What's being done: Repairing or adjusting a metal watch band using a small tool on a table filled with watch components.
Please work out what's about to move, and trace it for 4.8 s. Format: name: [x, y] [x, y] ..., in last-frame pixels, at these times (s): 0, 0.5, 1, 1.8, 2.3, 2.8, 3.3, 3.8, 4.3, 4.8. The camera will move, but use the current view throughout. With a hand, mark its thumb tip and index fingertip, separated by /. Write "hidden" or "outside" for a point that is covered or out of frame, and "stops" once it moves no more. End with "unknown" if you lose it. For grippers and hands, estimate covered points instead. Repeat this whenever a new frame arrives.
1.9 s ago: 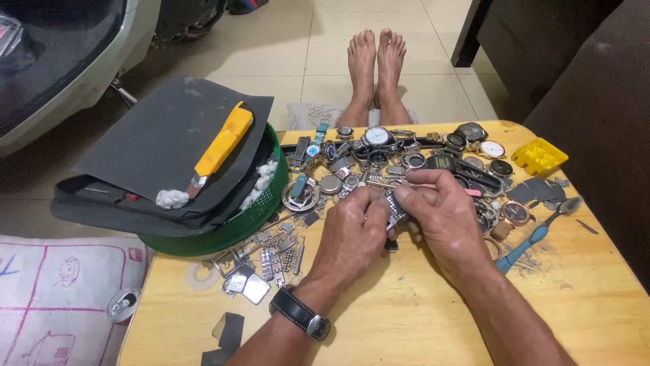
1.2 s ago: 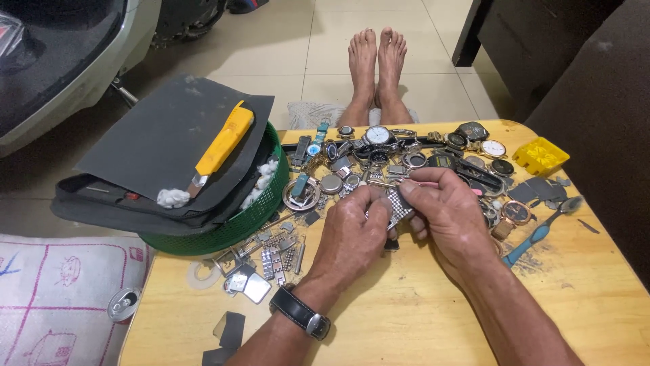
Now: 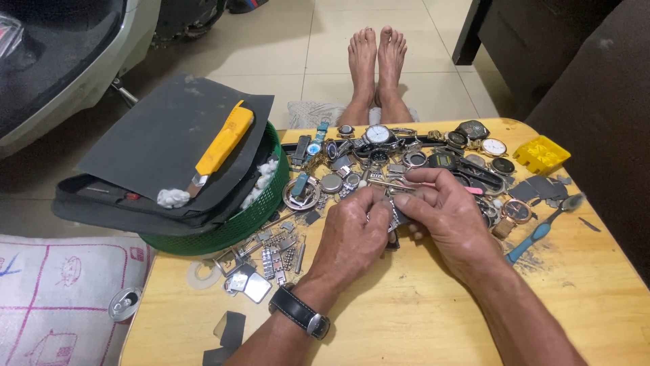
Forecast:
small dark sandpaper piece: [400, 213] [403, 214] [406, 215] hidden hidden hidden hidden hidden hidden [394, 198]
left hand: [377, 206]/[392, 217] [382, 207]/[395, 217] [374, 203]/[388, 212] [392, 214]/[399, 217] [410, 228]/[402, 223] [398, 217]/[402, 219] [394, 218]/[402, 224] [390, 214]/[400, 225] [392, 213]/[403, 225] [381, 203]/[395, 206]
right hand: [398, 197]/[409, 177] [404, 184]/[413, 177] [400, 198]/[409, 175] [400, 189]/[411, 179] [411, 187]/[416, 177] [401, 192]/[407, 183] [401, 198]/[399, 185] [400, 196]/[401, 185] [399, 193]/[398, 187] [398, 191]/[402, 186]

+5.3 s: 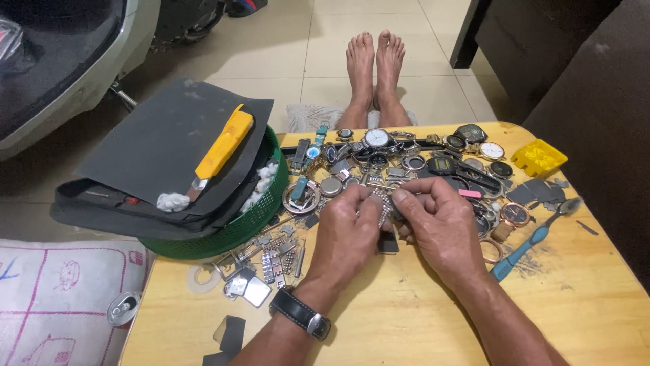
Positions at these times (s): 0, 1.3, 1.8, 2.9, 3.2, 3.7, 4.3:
silver metal link watch band: [382, 206] [388, 219] [387, 218] [392, 223] [394, 215] stops

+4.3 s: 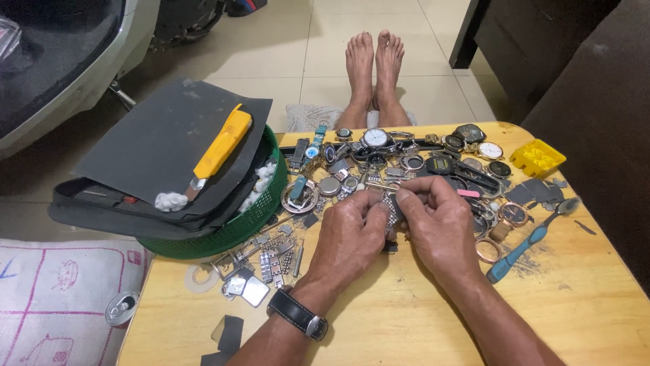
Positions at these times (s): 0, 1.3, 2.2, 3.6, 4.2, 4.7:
silver metal link watch band: [390, 211] [396, 225] [395, 219] [390, 222] [390, 227] [386, 223]
left hand: [381, 209]/[393, 212] [381, 216]/[393, 226] [380, 212]/[391, 220] stops

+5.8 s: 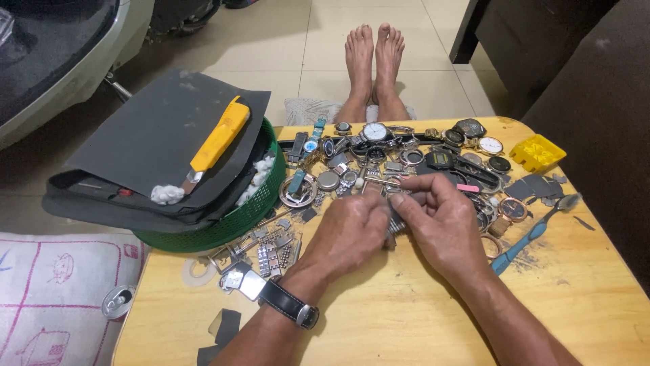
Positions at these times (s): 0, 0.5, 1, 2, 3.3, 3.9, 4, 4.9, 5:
silver metal link watch band: [394, 220] [389, 214] [390, 216] [389, 216] [388, 222] [387, 220] [386, 215] [384, 215] [385, 208]
left hand: [379, 215]/[392, 220] [374, 206]/[387, 211] [381, 209]/[393, 219] [377, 212]/[389, 224] [377, 208]/[389, 219] [377, 202]/[389, 212] [374, 200]/[388, 209] stops

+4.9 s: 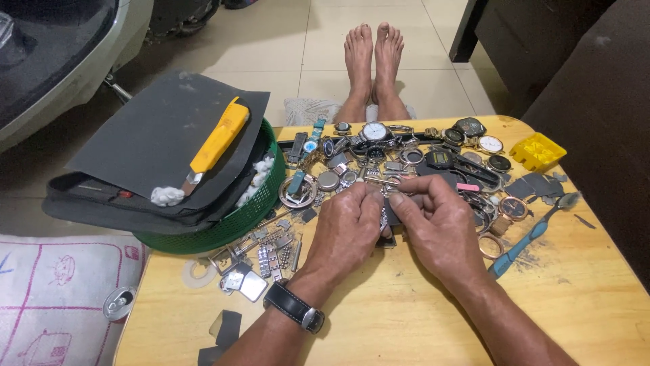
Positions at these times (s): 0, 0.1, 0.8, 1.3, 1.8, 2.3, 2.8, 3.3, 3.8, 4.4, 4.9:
silver metal link watch band: [384, 216] [385, 208] [386, 210] [383, 214] [384, 216] [387, 218] [392, 224] stops
left hand: [371, 197]/[386, 205] [374, 198]/[384, 209] [373, 200]/[384, 212] [372, 200]/[386, 212] [378, 203]/[388, 215] [380, 206]/[389, 219] [380, 213]/[394, 223] stops

